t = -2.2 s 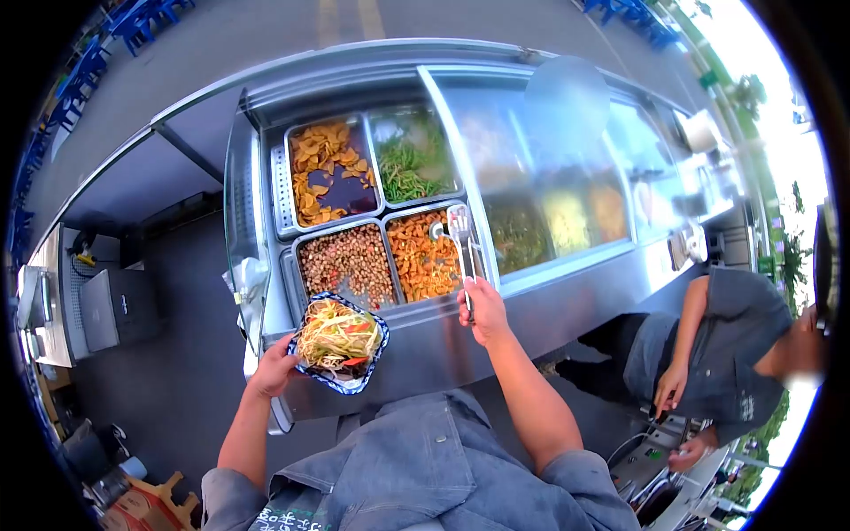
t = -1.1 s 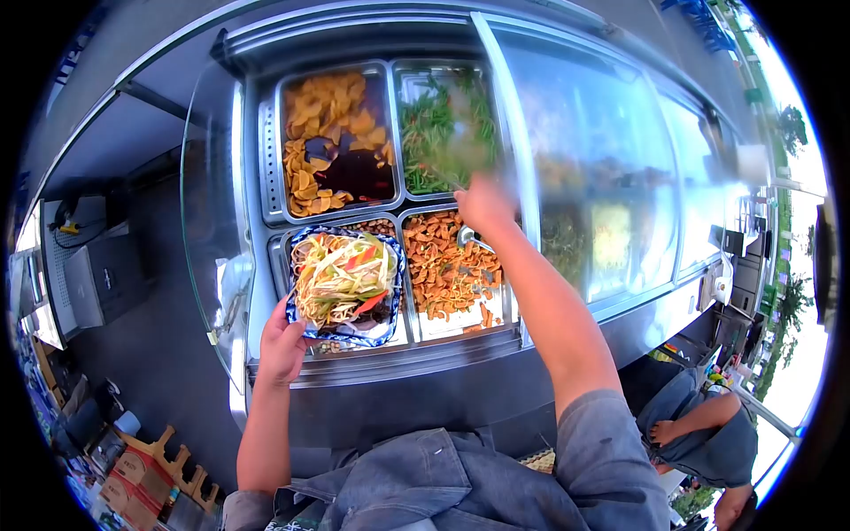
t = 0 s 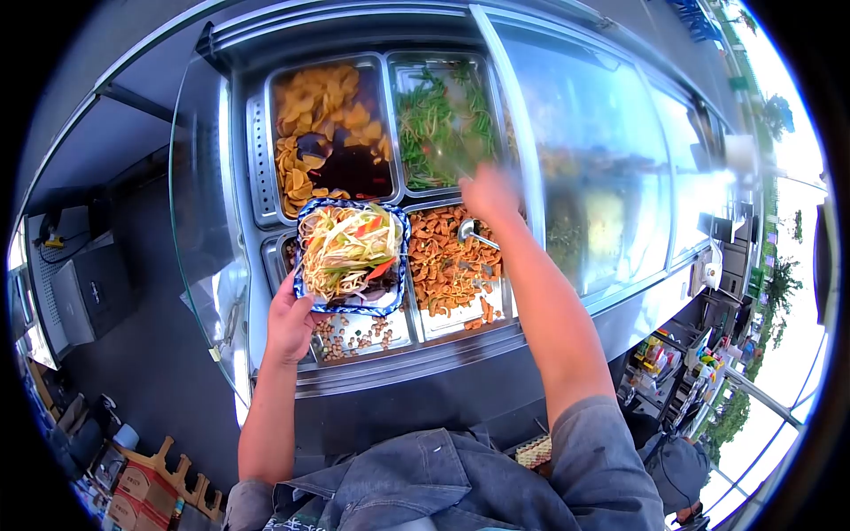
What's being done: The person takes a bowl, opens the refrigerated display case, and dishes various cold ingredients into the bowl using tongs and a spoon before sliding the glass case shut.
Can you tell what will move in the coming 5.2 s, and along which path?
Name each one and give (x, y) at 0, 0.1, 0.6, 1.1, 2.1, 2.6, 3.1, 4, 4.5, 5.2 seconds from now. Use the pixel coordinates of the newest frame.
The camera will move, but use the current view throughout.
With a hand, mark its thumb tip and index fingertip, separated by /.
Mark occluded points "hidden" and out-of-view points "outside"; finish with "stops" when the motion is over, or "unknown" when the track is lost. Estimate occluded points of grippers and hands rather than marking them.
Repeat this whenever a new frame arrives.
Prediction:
blue and white patterned bowl: (352, 256) (353, 257) (352, 243) (353, 234) (392, 164) (397, 170) (401, 179) (397, 187) (395, 187) (365, 218)
metal tongs: (461, 141) (455, 152) (452, 164) (435, 143) (454, 164) (449, 198) (462, 154) (439, 229) (424, 234) (459, 131)
left hand: (312, 298)/(311, 266) (312, 295)/(310, 264) (314, 280)/(313, 249) (316, 271)/(316, 243) (360, 183)/(366, 161) (359, 196)/(363, 175) (359, 205)/(362, 179) (358, 214)/(361, 189) (355, 217)/(358, 193) (326, 250)/(326, 224)
right hand: (467, 181)/(483, 176) (464, 175)/(482, 170) (463, 188)/(465, 182) (443, 166)/(455, 167) (490, 201)/(488, 171) (488, 219)/(484, 183) (498, 185)/(501, 161) (485, 251)/(476, 217) (473, 254)/(464, 226) (456, 142)/(467, 150)

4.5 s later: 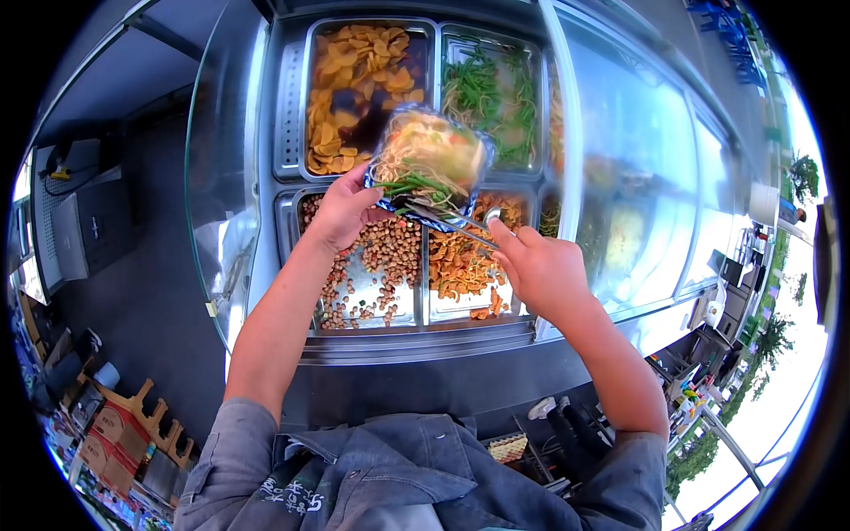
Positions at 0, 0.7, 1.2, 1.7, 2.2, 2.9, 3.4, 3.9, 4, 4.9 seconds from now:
blue and white patterned bowl: (429, 166) (390, 192) (389, 195) (391, 193) (405, 173) (462, 145) (448, 152) (443, 169) (440, 171) (413, 200)
metal tongs: (454, 223) (507, 119) (490, 141) (478, 144) (517, 158) (509, 166) (522, 178) (522, 134) (523, 132) (532, 159)
left hand: (381, 190)/(387, 165) (344, 220)/(348, 192) (342, 226)/(348, 196) (345, 223)/(350, 193) (363, 193)/(368, 166) (415, 154)/(426, 128) (400, 162)/(410, 136) (389, 182)/(404, 153) (388, 185)/(402, 154) (353, 229)/(359, 192)
right hand: (502, 254)/(498, 224) (499, 131)/(506, 141) (495, 166)/(509, 165) (477, 169)/(486, 175) (518, 185)/(523, 175) (538, 212)/(541, 181) (554, 216)/(556, 182) (539, 185)/(538, 157) (537, 193)/(536, 165) (515, 190)/(529, 182)

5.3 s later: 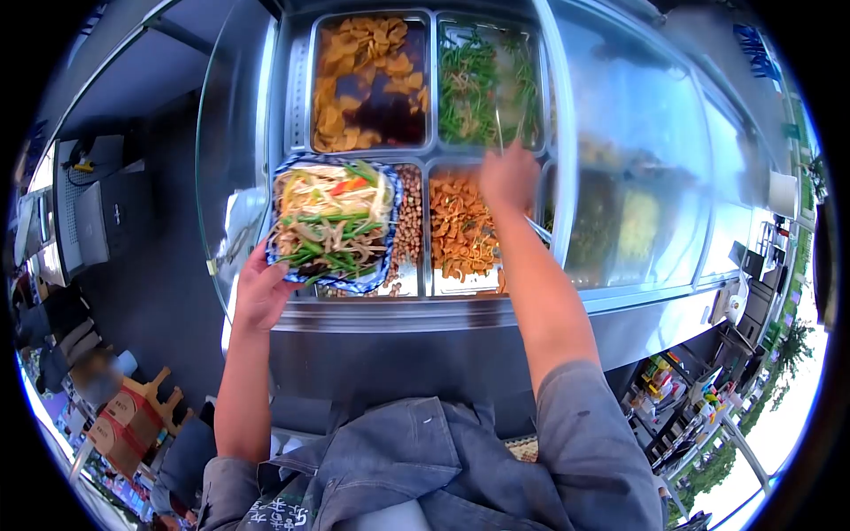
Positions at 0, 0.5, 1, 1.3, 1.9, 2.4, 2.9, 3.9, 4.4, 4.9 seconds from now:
blue and white patterned bowl: (335, 223) (270, 323) (284, 331) (288, 343) (272, 342) (267, 369) (260, 362) (260, 366) (264, 359) (260, 377)
long metal serving spoon: (538, 230) (538, 230) (510, 214) (503, 218) (486, 218) (337, 431) (373, 321) (329, 299) (255, 506) outside
left hand: (278, 271)/(278, 235) (252, 384)/(240, 347) (261, 388)/(253, 351) (263, 390)/(256, 354) (259, 401)/(251, 365) (255, 414)/(243, 379) (244, 411)/(231, 375) (242, 410)/(233, 380) (247, 397)/(240, 365) (238, 410)/(230, 372)
right hand: (488, 157)/(509, 144) (493, 201)/(504, 192) (525, 227)/(540, 222) (525, 229)/(539, 224) (508, 241)/(509, 232) (423, 295)/(415, 292) (426, 234)/(420, 238) (410, 218)/(398, 213) (442, 360)/(404, 337) (331, 465)/(304, 463)

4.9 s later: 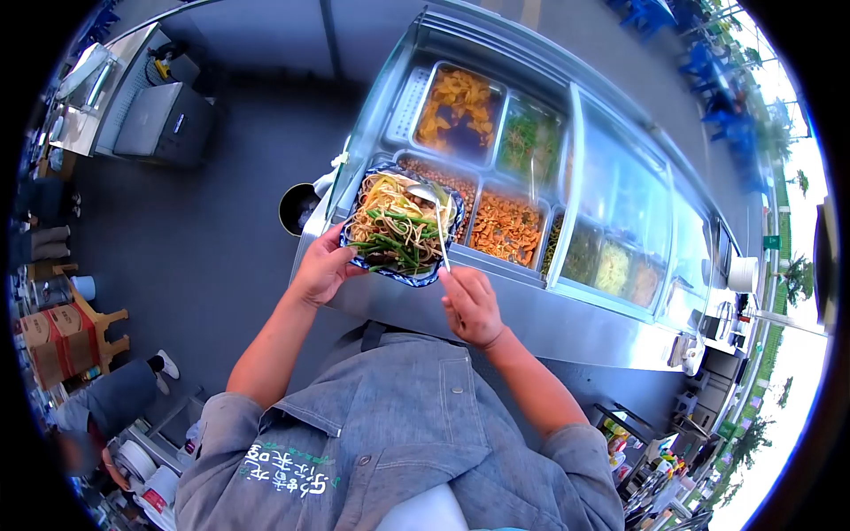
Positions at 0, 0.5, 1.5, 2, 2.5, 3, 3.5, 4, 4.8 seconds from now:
blue and white patterned bowl: (402, 224) (402, 223) (400, 226) (375, 234) (380, 228) (400, 214) (401, 204) (398, 201) (408, 197)
long metal serving spoon: (440, 228) (450, 231) (530, 201) (464, 204) (493, 206) (455, 225) (449, 225) (468, 213) (466, 197)
left hand: (354, 252)/(363, 222) (354, 252)/(364, 219) (353, 253)/(360, 225) (339, 261)/(338, 239) (342, 257)/(343, 231) (360, 248)/(362, 219) (363, 241)/(366, 211) (361, 236)/(364, 208) (370, 230)/(374, 203)
right hand: (444, 297)/(440, 273) (462, 295)/(461, 274) (560, 225)/(540, 208) (468, 198)/(462, 198) (505, 215)/(489, 211) (484, 286)/(481, 254) (452, 286)/(458, 256) (480, 274)/(486, 240) (453, 271)/(460, 242)

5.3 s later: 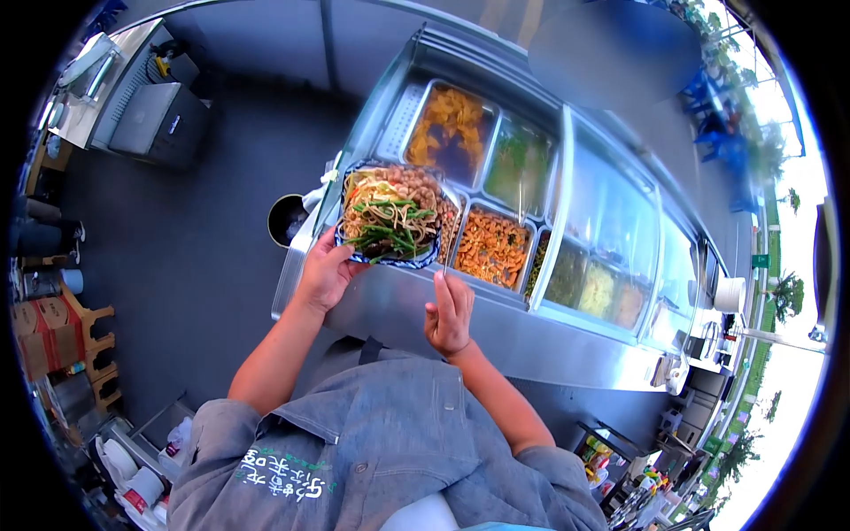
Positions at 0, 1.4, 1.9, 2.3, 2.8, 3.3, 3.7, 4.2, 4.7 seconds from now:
blue and white patterned bowl: (392, 214) (383, 200) (377, 227) (382, 240) (382, 259) (393, 258) (422, 279) (529, 331) (576, 341)
long metal serving spoon: (448, 236) (486, 210) (452, 227) (457, 236) (468, 241) stops
left hand: (352, 251)/(357, 224) (349, 250)/(348, 220) (340, 264)/(343, 239) (338, 274)/(342, 245) (341, 285)/(344, 253) (349, 291)/(357, 261) (380, 326)/(384, 293) (499, 366)/(498, 334) (489, 245)/(480, 256)
right hand: (425, 307)/(435, 281) (495, 282)/(496, 257) (478, 223)/(470, 226) (501, 241)/(487, 242) (448, 281)/(434, 271) (444, 318)/(434, 289) (458, 341)/(454, 306) (547, 368)/(546, 339) (575, 380)/(580, 354)

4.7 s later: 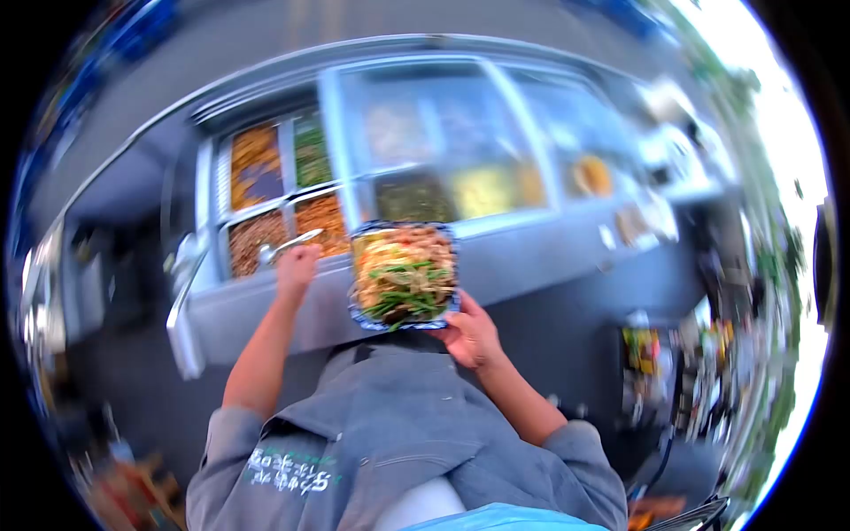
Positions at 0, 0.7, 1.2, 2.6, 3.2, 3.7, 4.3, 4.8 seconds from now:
blue and white patterned bowl: (404, 276) (395, 278) (416, 261) (312, 227) (293, 233) (282, 247) (302, 250) (325, 256)
sliding glass display case door: (436, 146) (380, 153) (357, 150) (209, 213) (201, 214) stops
left hand: (295, 245)/(299, 259) (304, 200)/(310, 204) (280, 211)/(294, 217) (220, 262)/(205, 243) unknown
right hand: (433, 316)/(427, 283) (419, 335)/(427, 304) (443, 312)/(445, 284) (339, 245)/(335, 223) (311, 252)/(313, 229) (308, 270)/(305, 248) (327, 280)/(330, 256) (326, 293)/(343, 274)

